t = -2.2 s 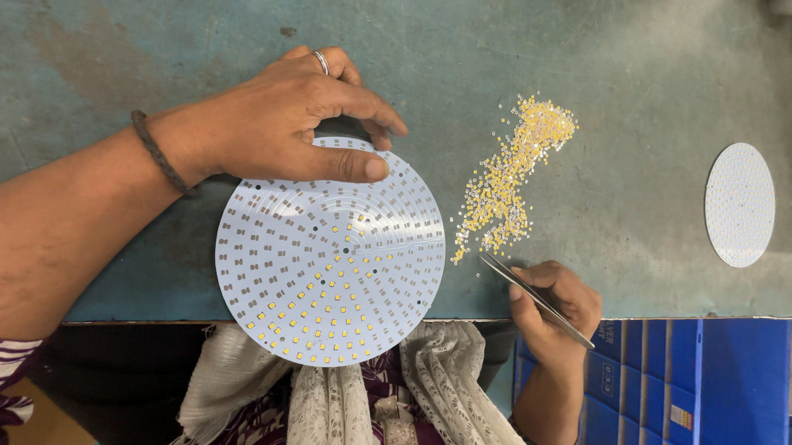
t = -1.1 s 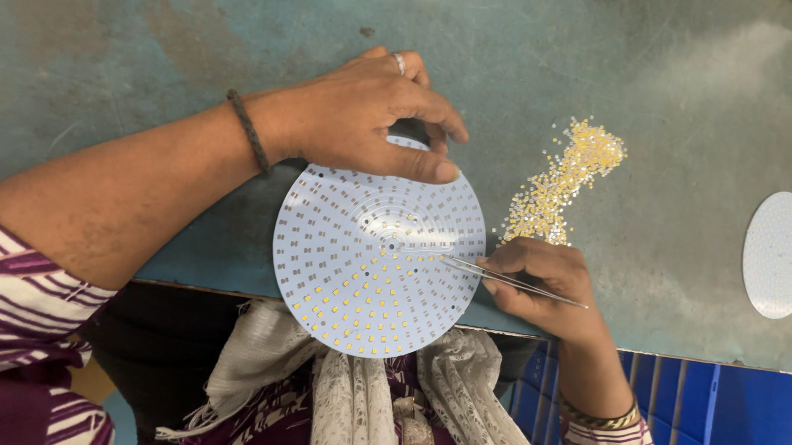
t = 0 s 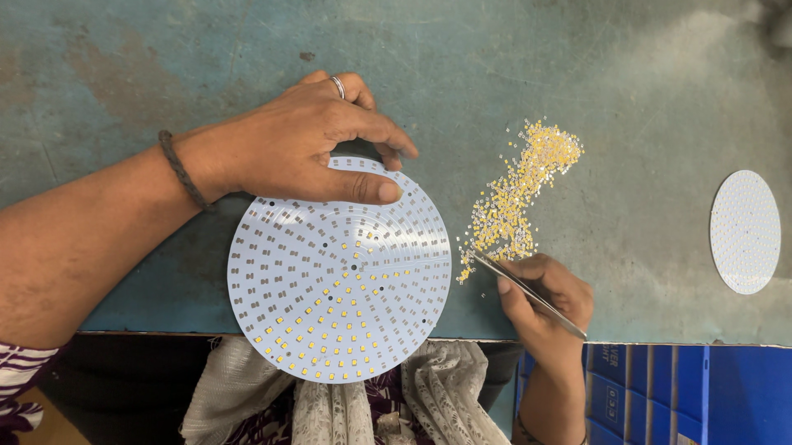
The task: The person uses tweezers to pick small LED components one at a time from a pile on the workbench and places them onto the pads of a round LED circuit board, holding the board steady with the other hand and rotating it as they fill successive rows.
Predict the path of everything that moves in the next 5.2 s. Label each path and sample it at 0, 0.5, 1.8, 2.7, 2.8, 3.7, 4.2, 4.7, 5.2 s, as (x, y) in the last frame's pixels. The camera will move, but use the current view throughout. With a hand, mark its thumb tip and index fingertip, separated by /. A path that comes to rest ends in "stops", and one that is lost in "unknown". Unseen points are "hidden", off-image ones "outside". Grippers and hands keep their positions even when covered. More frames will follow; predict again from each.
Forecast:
metal tweezers: (530, 294) (528, 291) (553, 315) (527, 335) (527, 333) (518, 315) (510, 309) (535, 324) (536, 324)
right hand: (503, 276)/(509, 267) (503, 275)/(509, 265) (528, 290)/(538, 283) (500, 315)/(510, 315) (503, 312)/(513, 310) (487, 306)/(497, 300) (486, 307)/(494, 299) (510, 315)/(521, 311) (508, 310)/(524, 312)

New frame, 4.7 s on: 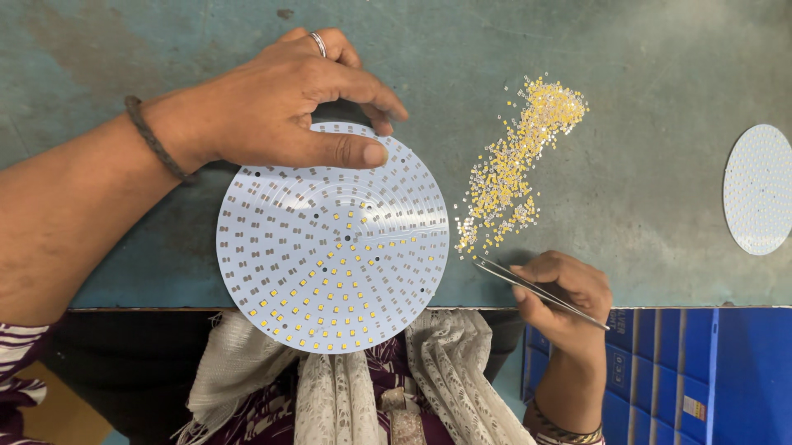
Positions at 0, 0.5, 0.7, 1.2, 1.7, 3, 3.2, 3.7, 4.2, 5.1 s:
metal tweezers: (541, 293) (541, 293) (518, 311) (531, 300) (529, 292) (541, 284) (524, 289) (523, 278) (570, 265) (554, 266)
right hand: (514, 284)/(526, 280) (512, 279)/(528, 281) (488, 296)/(504, 293) (502, 281)/(514, 277) (500, 280)/(515, 276) (510, 273)/(524, 273) (494, 282)/(505, 277) (493, 276)/(500, 266) (537, 250)/(545, 244) (526, 256)/(533, 248)

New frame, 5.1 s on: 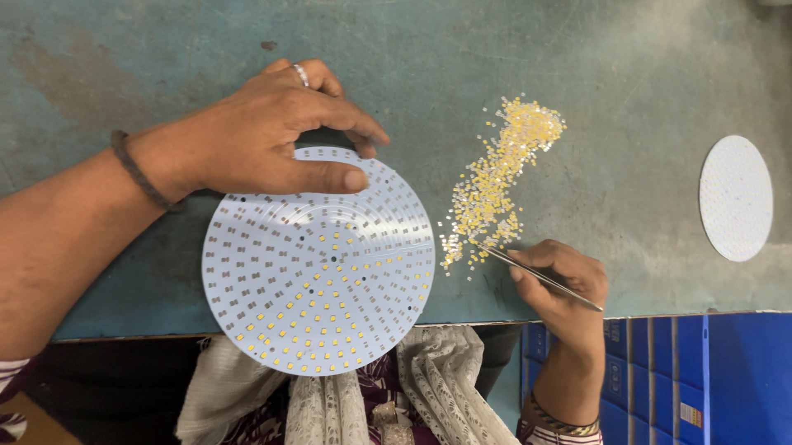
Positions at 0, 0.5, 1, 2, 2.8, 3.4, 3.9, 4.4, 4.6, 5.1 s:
metal tweezers: (540, 277) (500, 276) (532, 274) (528, 280) (522, 271) (511, 266) (528, 326) (532, 308) (530, 310) (505, 300)
right hand: (512, 268)/(519, 260) (473, 277)/(481, 270) (498, 269)/(505, 259) (501, 269)/(510, 263) (490, 269)/(500, 265) (483, 271)/(492, 261) (502, 318)/(513, 309) (502, 295)/(513, 289) (503, 296)/(513, 290) (475, 294)/(484, 286)

